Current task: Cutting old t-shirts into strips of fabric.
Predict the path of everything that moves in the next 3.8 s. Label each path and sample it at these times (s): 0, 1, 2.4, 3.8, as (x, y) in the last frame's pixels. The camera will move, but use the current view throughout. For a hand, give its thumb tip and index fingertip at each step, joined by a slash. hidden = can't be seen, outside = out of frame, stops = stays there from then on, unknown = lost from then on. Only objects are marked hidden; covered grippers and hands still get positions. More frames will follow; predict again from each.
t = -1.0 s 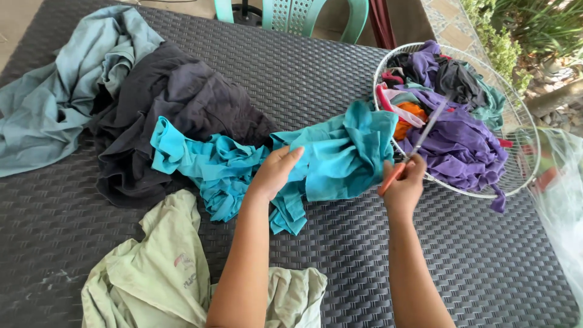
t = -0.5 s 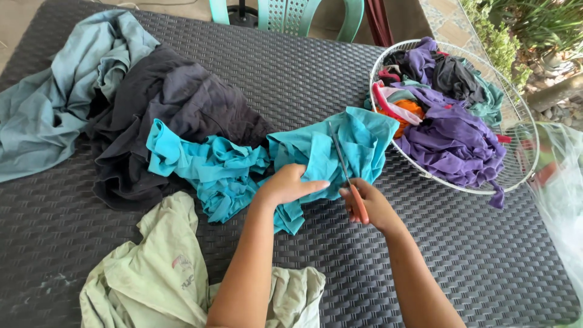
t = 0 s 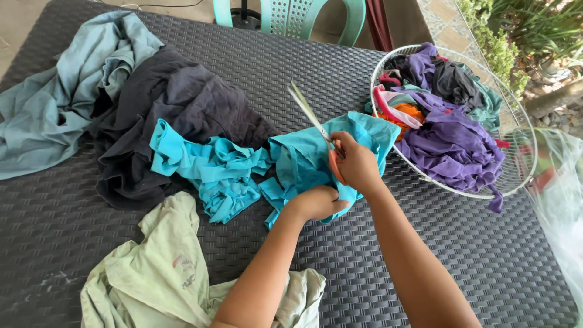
orange-handled scissors: (326, 138) (354, 159) (344, 235) (333, 223)
left hand: (348, 204)/(336, 205) (323, 186)/(306, 184) (301, 153)/(310, 153) (325, 193)/(321, 145)
right hand: (327, 158)/(334, 137) (341, 176)/(354, 158) (347, 253)/(330, 239) (326, 235)/(318, 222)

